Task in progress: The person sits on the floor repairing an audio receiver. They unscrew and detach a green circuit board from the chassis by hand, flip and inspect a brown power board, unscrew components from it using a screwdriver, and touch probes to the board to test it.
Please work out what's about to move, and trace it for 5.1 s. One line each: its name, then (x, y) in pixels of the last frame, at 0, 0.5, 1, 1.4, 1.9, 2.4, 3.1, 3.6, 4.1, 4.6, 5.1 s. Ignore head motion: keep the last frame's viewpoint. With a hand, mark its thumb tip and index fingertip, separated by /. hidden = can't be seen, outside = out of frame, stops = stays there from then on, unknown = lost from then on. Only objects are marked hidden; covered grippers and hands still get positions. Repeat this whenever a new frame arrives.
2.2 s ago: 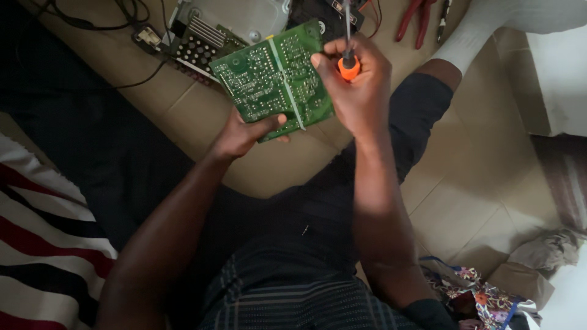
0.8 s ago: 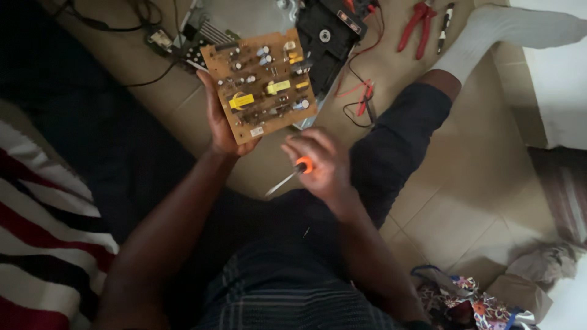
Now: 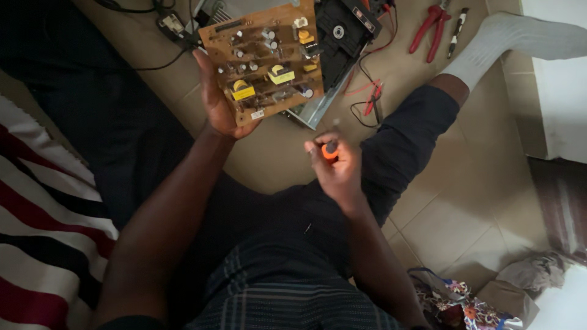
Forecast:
green and brown power circuit board: (263, 62) (277, 71) (277, 74) (286, 84) (307, 102) (320, 112) (348, 136) (340, 123) (341, 117) (339, 113) (333, 134)
orange-handled screwdriver: (330, 148) (322, 104) (338, 108) (370, 128) (368, 139) (374, 141) (433, 191) (425, 189) (421, 180) (417, 174) (405, 182)
left hand: (195, 55)/(248, 36) (218, 91)/(269, 77) (213, 72)/(270, 55) (218, 68)/(274, 57) (264, 84)/(291, 87) (294, 102)/(295, 96) (307, 153)/(304, 73) (298, 142)/(298, 68) (299, 139)/(306, 79) (303, 127)/(308, 78) (288, 107)/(308, 97)
right hand: (307, 143)/(313, 142) (292, 99)/(309, 92) (310, 102)/(328, 92) (353, 118)/(353, 111) (353, 133)/(354, 130) (364, 133)/(364, 129) (411, 177)/(418, 168) (402, 169)/(409, 166) (399, 158)/(406, 154) (396, 154)/(402, 147) (385, 167)/(387, 161)

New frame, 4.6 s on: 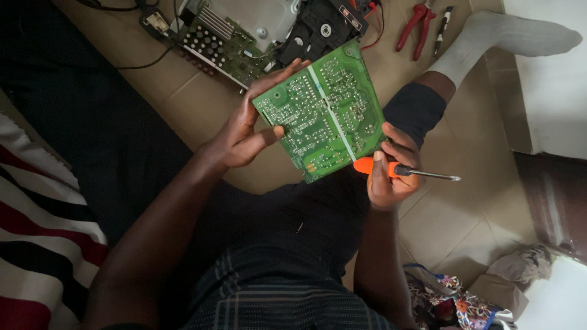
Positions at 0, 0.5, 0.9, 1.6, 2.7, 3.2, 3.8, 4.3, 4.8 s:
green and brown power circuit board: (321, 110) (318, 133) (304, 144) (294, 168) (300, 166) stops
orange-handled screwdriver: (402, 171) (391, 179) (392, 138) (284, 49) (294, 50) (274, 19) (246, 19) (252, 23) (290, 43)
left hand: (284, 125)/(287, 74) (270, 105)/(291, 95) (261, 106)/(284, 111) (292, 120)/(300, 136) (296, 116)/(301, 137) (299, 117)/(304, 136) stops
right hand: (381, 151)/(386, 143) (370, 165)/(373, 158) (366, 122)/(367, 118) (255, 21)/(247, 20) (260, 23)/(257, 15) (260, 23)/(259, 15) (249, 27)/(251, 19) (259, 30)/(260, 24) (264, 20)/(258, 16)

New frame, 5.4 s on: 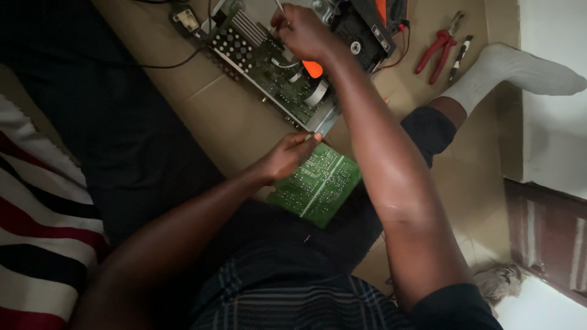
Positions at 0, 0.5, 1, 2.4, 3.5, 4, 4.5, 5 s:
green and brown power circuit board: (314, 183) (314, 182) (316, 183) (308, 183) (312, 181) (312, 183) (310, 134) (309, 119)
orange-handled screwdriver: (307, 60) (312, 58) (331, 58) (276, 24) (276, 28) (286, 26) (383, 90) (344, 161)
left hand: (318, 136)/(321, 152) (316, 136)/(322, 150) (318, 134)/(319, 152) (318, 140)/(318, 151) (323, 138)/(315, 157) (320, 142)/(315, 157) (272, 98)/(287, 103) (264, 96)/(284, 90)
right hand: (280, 33)/(279, 26) (283, 36)/(281, 26) (305, 21)/(297, 18) (270, 36)/(277, 34) (280, 37)/(282, 31) (282, 38)/(286, 34) (382, 62)/(379, 62) (341, 149)/(338, 152)

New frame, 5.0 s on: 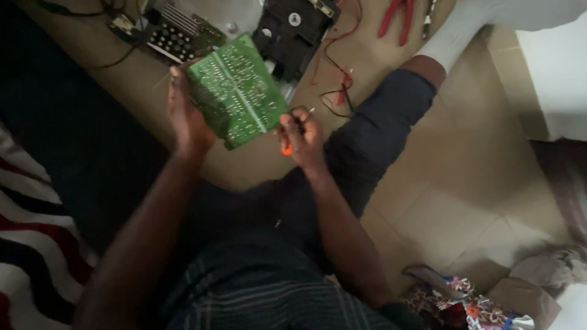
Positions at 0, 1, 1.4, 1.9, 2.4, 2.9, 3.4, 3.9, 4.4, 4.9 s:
green and brown power circuit board: (237, 92) (231, 120) (235, 112) (234, 90) (230, 88) (215, 81) (212, 64) (229, 70) (239, 81) (236, 84)
orange-handled screwdriver: (293, 134) (300, 168) (308, 152) (305, 136) (292, 77) (278, 64) (302, 81) (285, 109) (291, 117) (288, 120)
left hand: (172, 71)/(198, 64) (171, 83)/(207, 74) (167, 83)/(207, 69) (169, 62)/(206, 55) (175, 57)/(204, 49) (162, 48)/(191, 39) (142, 46)/(177, 33) (163, 56)/(198, 42) (196, 68)/(205, 67) (174, 64)/(185, 66)
right hand: (286, 120)/(286, 125) (284, 147)/(281, 144) (294, 137)/(293, 124) (299, 120)/(297, 107) (262, 73)/(257, 51) (249, 65)/(240, 46) (282, 63)/(282, 50) (285, 88)/(274, 87) (291, 93)/(281, 93) (292, 95)/(285, 96)

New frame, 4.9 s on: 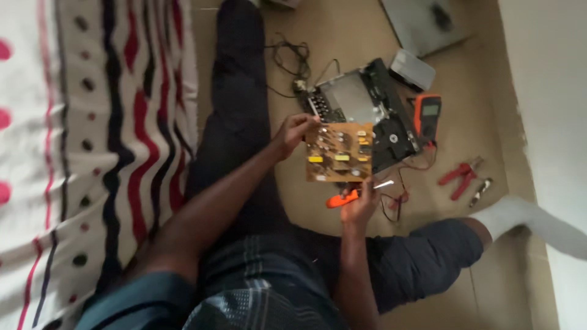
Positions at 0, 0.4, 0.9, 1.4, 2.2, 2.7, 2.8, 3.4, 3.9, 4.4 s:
green and brown power circuit board: (339, 152) (359, 167) (365, 161) (384, 160) (353, 132) (323, 92) (316, 86) (292, 70) (323, 104) (335, 123)
orange-handled screwdriver: (356, 193) (378, 194) (381, 194) (404, 191) (359, 185) (378, 186) (374, 182) (362, 162) (367, 161) (370, 156)
left hand: (314, 122)/(317, 126) (336, 144)/(331, 147) (349, 133)/(340, 139) (353, 139)/(353, 142) (323, 116)/(335, 124) (296, 88)/(306, 75) (287, 81)/(297, 66) (263, 72)/(276, 64) (294, 88)/(308, 91) (308, 98)/(324, 109)
right hand: (370, 179)/(364, 178) (391, 181)/(386, 168) (395, 183)/(394, 177) (424, 175)/(411, 174) (368, 169)/(364, 163) (385, 174)/(389, 167) (380, 171)/(387, 165) (353, 163)/(369, 149) (365, 146)/(362, 150) (360, 145)/(361, 143)

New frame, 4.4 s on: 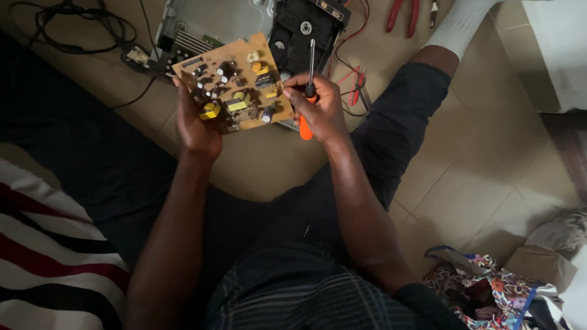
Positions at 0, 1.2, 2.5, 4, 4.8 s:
green and brown power circuit board: (235, 84) (230, 83) (222, 78) (278, 100) (279, 95)
orange-handled screwdriver: (309, 93) (318, 112) (265, 158) stops
red and black multimeter probes: (359, 88) (359, 88) (359, 88) (330, 103) (321, 115)
left hand: (173, 84)/(204, 68) (165, 93)/(188, 64) (166, 86)/(180, 67) (256, 86)/(254, 80) (266, 93)/(252, 72)
right hand: (288, 91)/(287, 85) (307, 106)/(299, 98) (365, 83)/(371, 78) (329, 108)/(327, 97) (321, 119)/(318, 109)

